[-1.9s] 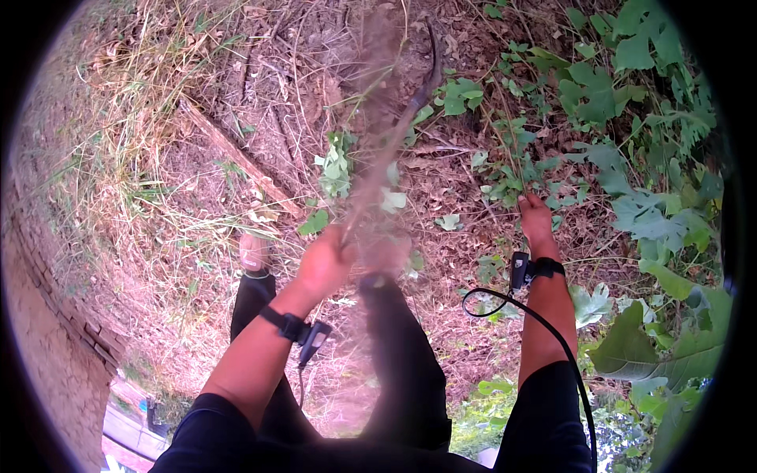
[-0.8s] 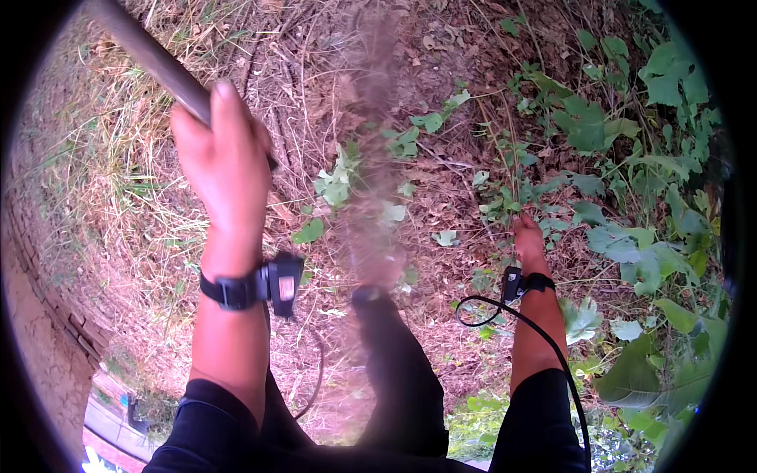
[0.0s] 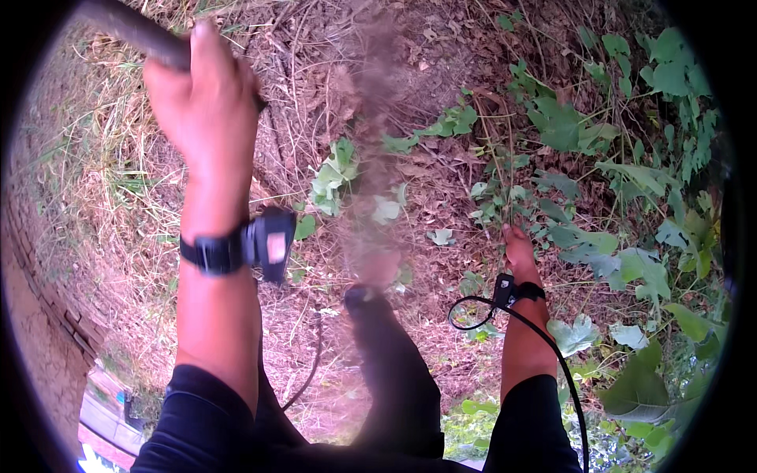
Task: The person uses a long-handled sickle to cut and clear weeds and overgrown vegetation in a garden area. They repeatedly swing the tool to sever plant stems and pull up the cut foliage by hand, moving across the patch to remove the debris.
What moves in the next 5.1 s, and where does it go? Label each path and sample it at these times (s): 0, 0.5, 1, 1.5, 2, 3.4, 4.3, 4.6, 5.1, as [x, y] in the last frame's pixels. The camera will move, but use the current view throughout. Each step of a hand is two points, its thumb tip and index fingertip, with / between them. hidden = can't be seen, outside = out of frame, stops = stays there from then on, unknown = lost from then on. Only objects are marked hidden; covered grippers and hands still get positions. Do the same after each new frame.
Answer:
long-handled sickle: [95, 9] [297, 88] [403, 140] hidden [325, 76] [164, 166] [66, 339] [100, 394] [124, 428]
thin stem with small leaves: [502, 171] [497, 182] [500, 182] [495, 183] [491, 186] [485, 297] [392, 446] [383, 462] outside
left hand: [237, 51]/[238, 68] [286, 220]/[282, 225] [364, 236]/[354, 228] [229, 45]/[228, 55] [321, 184]/[308, 196] [152, 329]/[154, 334] [114, 411]/[111, 411] [136, 430]/[134, 431] [136, 433]/[132, 432]
right hand: [504, 226]/[502, 228] [500, 230]/[496, 237] [503, 233]/[497, 237] [498, 233]/[491, 237] [494, 238]/[488, 241] [497, 390]/[505, 380] [392, 472]/[396, 469] outside outside

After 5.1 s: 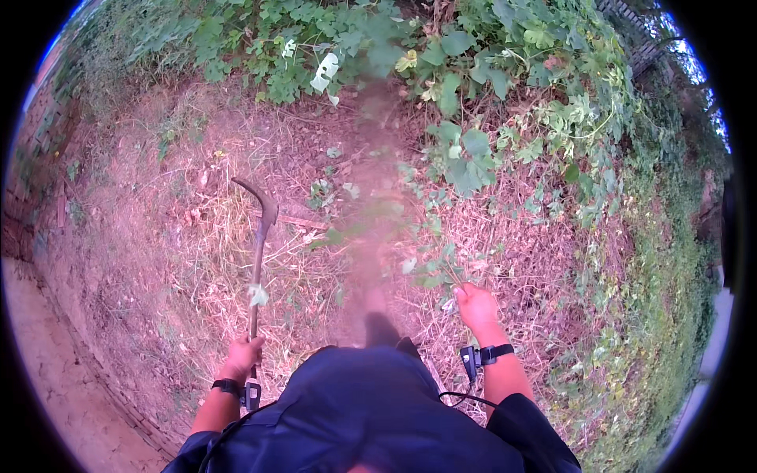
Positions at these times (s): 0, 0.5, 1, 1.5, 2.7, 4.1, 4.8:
long-handled sickle: [258, 254] [250, 312] [310, 337] [364, 349] [278, 293] [294, 294] [296, 293]
thin stem with small leaves: [428, 251] [478, 326] [468, 416] hidden hidden hidden hidden
left hand: [262, 339]/[258, 345] [258, 380]/[255, 385] [297, 396]/[291, 400] [339, 401]/[332, 404] [273, 357]/[267, 362] [287, 358]/[281, 363] [288, 357]/[283, 363]
right hand: [455, 296]/[462, 300] [475, 382]/[481, 382] [476, 460]/[476, 457] outside [495, 430]/[521, 449] [554, 440]/[561, 459] [556, 429]/[574, 444]

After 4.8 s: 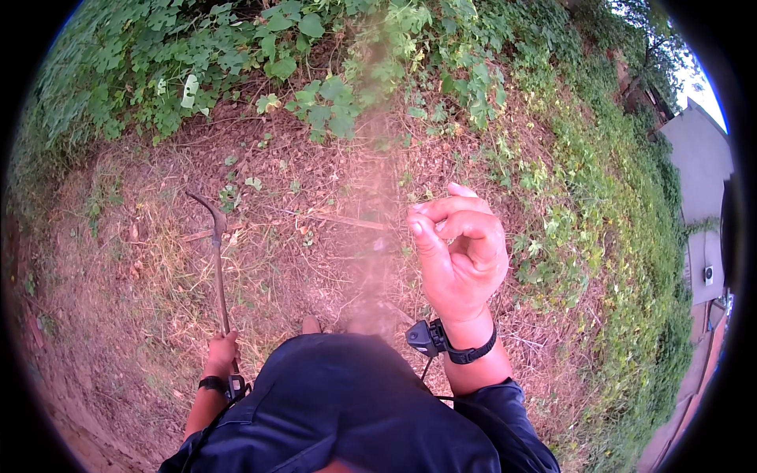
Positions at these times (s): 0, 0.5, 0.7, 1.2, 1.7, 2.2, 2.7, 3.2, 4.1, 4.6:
long-handled sickle: [219, 268] [219, 269] [220, 269] [218, 269] [219, 265] [221, 265] [220, 271] [199, 275] [159, 278] [143, 267]
left hand: [235, 330]/[234, 339] [236, 331]/[233, 338] [235, 331]/[234, 339] [235, 330]/[233, 337] [234, 330]/[233, 337] [235, 331]/[234, 338] [240, 334]/[238, 340] [225, 330]/[226, 340] [199, 309]/[202, 315] [173, 288]/[177, 294]
right hand: [409, 220]/[441, 222] [410, 220]/[443, 219] [418, 218]/[443, 218] [424, 204]/[455, 165] [400, 198]/[437, 168] [404, 196]/[427, 206] [399, 195]/[420, 201] [338, 179]/[347, 160] [250, 107]/[251, 96] [196, 111]/[198, 102]

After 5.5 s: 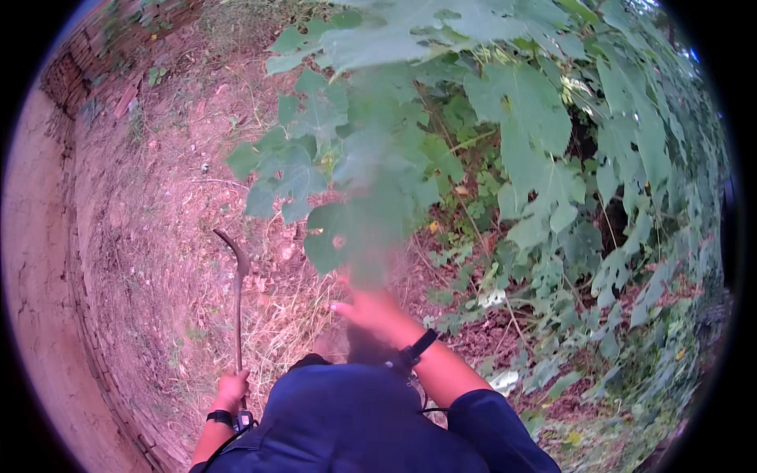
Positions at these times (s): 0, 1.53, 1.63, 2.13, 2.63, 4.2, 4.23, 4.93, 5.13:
long-handled sickle: [238, 305] [269, 256] [277, 252] [347, 232] [381, 230] [408, 200] [408, 201] [404, 195] [374, 246]
woody leafy sapling: [475, 231] [475, 231] [482, 219] [489, 285] [467, 312] stops
left hand: [247, 371]/[246, 377] [247, 301]/[243, 308] [254, 295]/[249, 302] [316, 268]/[308, 274] [362, 259]/[353, 268] [391, 233]/[383, 234] [390, 234]/[383, 235] [399, 209]/[392, 209] [351, 269]/[343, 271]
right hand: [336, 306]/[341, 279] [465, 219]/[467, 200] [471, 223]/[477, 209] [487, 290]/[494, 280] [469, 325]/[475, 314] [469, 320]/[472, 306] [469, 319]/[472, 306] [468, 321]/[471, 312] [468, 323]/[472, 313]

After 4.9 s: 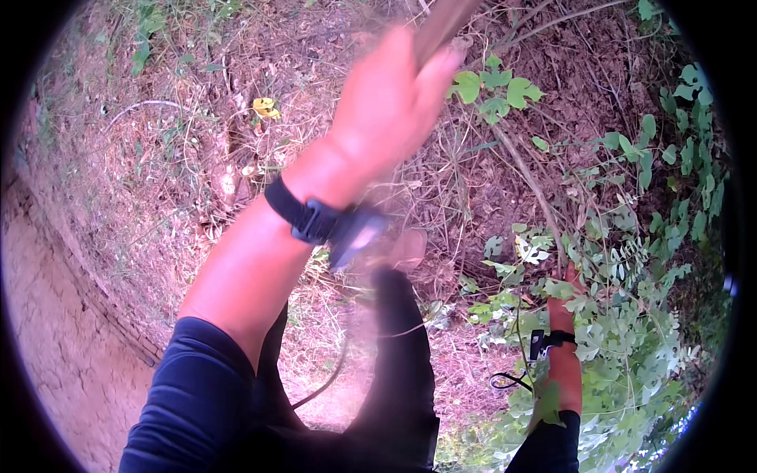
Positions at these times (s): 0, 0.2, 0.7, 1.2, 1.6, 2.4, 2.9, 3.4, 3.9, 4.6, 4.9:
long-handled sickle: [455, 12] [381, 136] outside [418, 67] [406, 107] [399, 104] [384, 89] [368, 74] [388, 145] [390, 173] [403, 62]
left hand: [441, 69]/[412, 64] [335, 213]/[320, 214] [511, 16]/outside [357, 176]/[342, 172] [385, 159]/[365, 155] [359, 175]/[356, 182] outside [299, 170]/[288, 184] [371, 225]/[365, 229] [370, 250]/[365, 259] [356, 215]/[356, 227]
right hand: [557, 278]/[566, 264] [556, 282]/[566, 267] [557, 282]/[568, 268] [554, 296]/[567, 281] [556, 293]/[569, 277] [554, 289]/[574, 275] [547, 288]/[565, 275] [545, 294]/[558, 283] [553, 290]/[558, 276] [544, 295]/[557, 288] unknown

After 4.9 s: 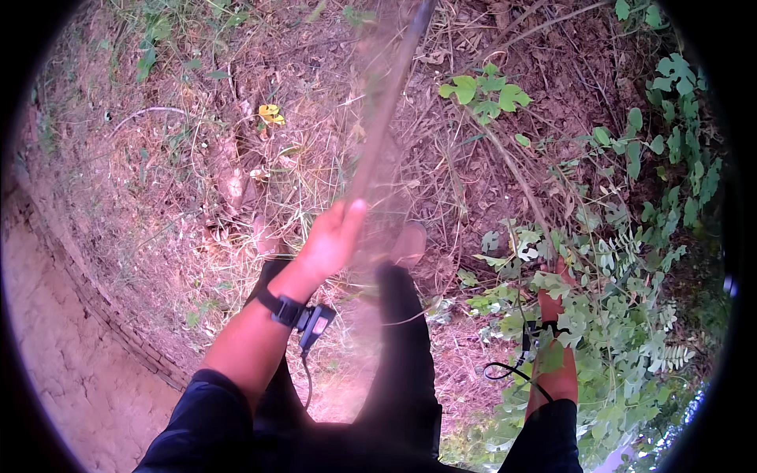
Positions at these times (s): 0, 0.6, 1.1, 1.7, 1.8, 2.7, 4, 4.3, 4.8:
long-handled sickle: [400, 71] [334, 36] [383, 166] [399, 156] [386, 161] [254, 65] [281, 61] [399, 137] [294, 52]
woody leafy sapling: hidden hidden hidden [552, 223] [554, 226] [551, 224] [543, 226] [542, 232] [539, 234]
left hand: [360, 209]/[360, 222] [317, 132]/[322, 163] [352, 254]/[350, 263] [380, 233]/[379, 240] [359, 249]/[363, 265] [287, 112]/[300, 131] [292, 114]/[304, 141] [380, 199]/[366, 201] [301, 56]/[325, 94]

